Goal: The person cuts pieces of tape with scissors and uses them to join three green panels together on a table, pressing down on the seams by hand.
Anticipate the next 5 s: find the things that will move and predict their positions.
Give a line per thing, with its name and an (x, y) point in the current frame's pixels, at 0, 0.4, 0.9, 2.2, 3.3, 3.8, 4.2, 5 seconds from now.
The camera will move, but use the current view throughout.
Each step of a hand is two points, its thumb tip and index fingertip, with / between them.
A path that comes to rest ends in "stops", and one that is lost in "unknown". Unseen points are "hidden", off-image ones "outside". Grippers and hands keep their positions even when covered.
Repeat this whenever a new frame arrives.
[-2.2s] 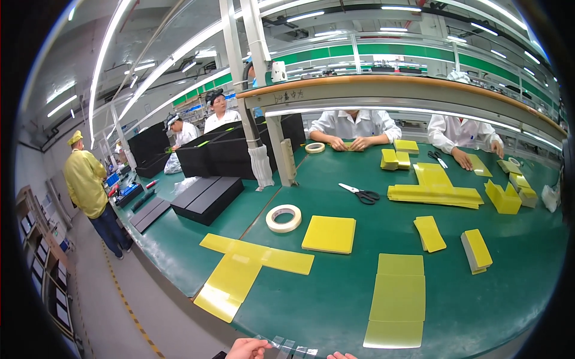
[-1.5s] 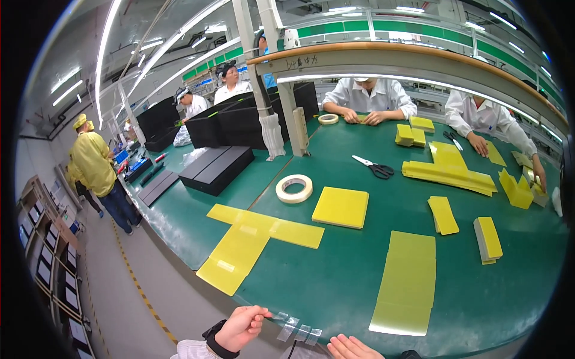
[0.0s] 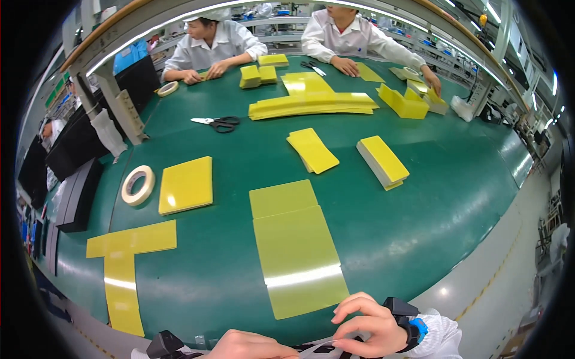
clear tape strip: hidden (314, 300) (305, 284) stops
left hand: outside/(295, 356) (297, 301)/(288, 301) (281, 282)/(276, 278) (287, 287)/(281, 286) stops
right hand: (333, 351)/(335, 332) (334, 298)/(337, 293) (326, 282)/(329, 277) (319, 278)/(325, 274) stops

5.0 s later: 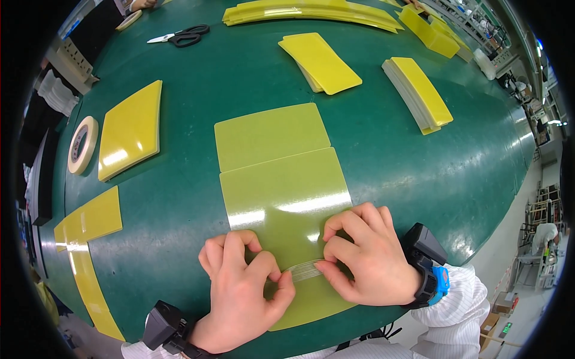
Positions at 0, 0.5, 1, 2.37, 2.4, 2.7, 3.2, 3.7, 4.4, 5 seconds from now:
large square yellow-green panel: (287, 207) (287, 207) (287, 207) (288, 221) stops
left hand: (281, 278)/(270, 283) (280, 278)/(263, 284) (292, 307)/(291, 273) (199, 258)/(210, 222) (201, 256)/(213, 220) (214, 266)/(239, 240) (263, 277)/(262, 243) (276, 298)/(282, 276) (263, 287)/(269, 269) (283, 258)/(290, 227)
right hand: (328, 264)/(339, 263) (332, 262)/(341, 250) (332, 286)/(321, 275) (352, 243)/(337, 220) (353, 245)/(338, 222) (354, 245)/(340, 223) (344, 276)/(322, 263) (336, 287)/(318, 270) (354, 228)/(338, 212) (308, 184)/(289, 150)

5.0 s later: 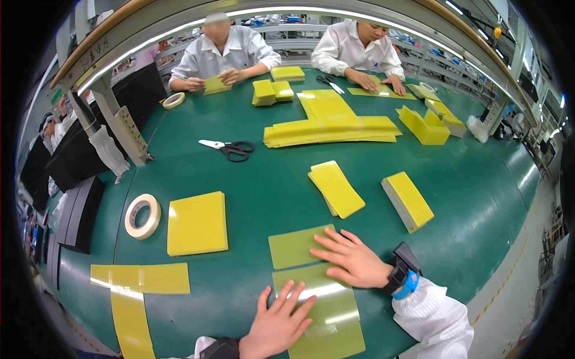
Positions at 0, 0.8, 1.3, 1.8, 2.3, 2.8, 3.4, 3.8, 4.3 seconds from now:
left hand: (308, 318)/(313, 299) (308, 326)/(311, 299) (305, 326)/(309, 300) (307, 326)/(311, 300) (306, 326)/(310, 300) (306, 326)/(309, 300) (289, 332)/(293, 311) outside outside
right hand: (326, 272)/(313, 250) (337, 259)/(322, 243) (348, 259)/(318, 261) (346, 261)/(318, 261) (352, 252)/(323, 243) (330, 283)/(314, 271) (333, 266)/(319, 250) (346, 247)/(334, 236) (350, 256)/(338, 250)

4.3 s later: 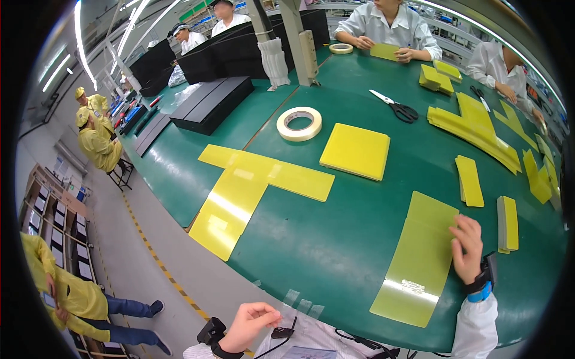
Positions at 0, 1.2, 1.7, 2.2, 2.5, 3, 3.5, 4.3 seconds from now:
clear tape strip: (289, 300) (272, 293) (401, 308) (449, 224) (433, 226) (431, 228) (433, 227) (436, 225)
left hand: (275, 314)/(280, 316) (252, 277)/(252, 284) (362, 316)/(361, 317) (429, 225)/(421, 224) (415, 225)/(408, 225) (410, 229)/(404, 229) stops
right hand: (456, 242)/(453, 231) (357, 354)/(344, 337) (396, 321)/(400, 292) (452, 230)/(455, 229) (438, 229)/(439, 231) (434, 234)/(436, 237) stops

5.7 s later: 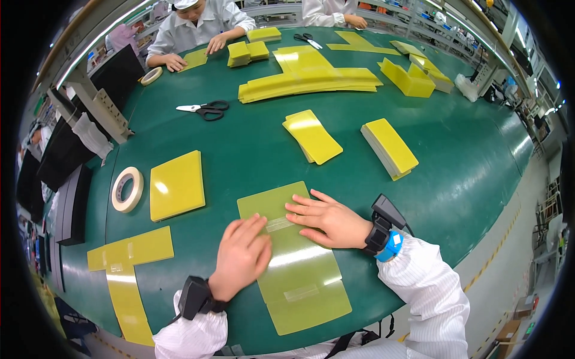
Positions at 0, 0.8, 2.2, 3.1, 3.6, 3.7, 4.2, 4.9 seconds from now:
narrow yellow-green panel: (392, 145) (392, 145) (387, 144) (344, 204) stops
left hand: (270, 249)/(273, 236) (285, 250)/(277, 216) (289, 264)/(283, 243) (303, 263)/(298, 240) (303, 266)/(303, 237) (305, 270)/(305, 237) unknown
right hand: (303, 234)/(288, 221) (295, 215)/(281, 201) (387, 160)/(399, 147) (355, 224)/(341, 210) (339, 239)/(329, 219) (340, 240)/(329, 220) (339, 245)/(327, 222) (336, 249)/(327, 221)

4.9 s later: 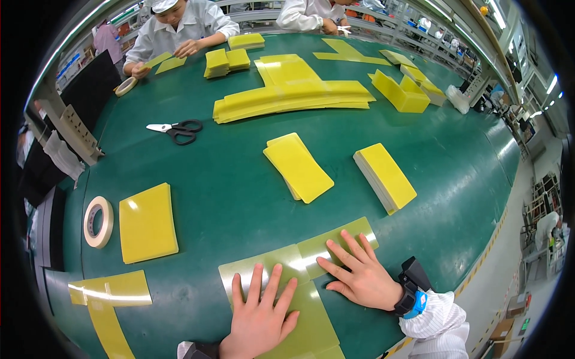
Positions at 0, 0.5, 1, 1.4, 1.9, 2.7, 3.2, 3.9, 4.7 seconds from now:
clear tape strip: hidden hidden outside outside outside hidden outside (339, 226) (316, 251)
left hand: (292, 310)/(290, 282) (277, 306)/(274, 284) outside outside outside unknown
right hand: (327, 289)/(317, 262) (326, 276)/(322, 253) (352, 267)/(346, 254) (350, 264)/(344, 254) outside outside (299, 354)/(299, 342) (344, 219)/(345, 207) (339, 271)/(323, 248)

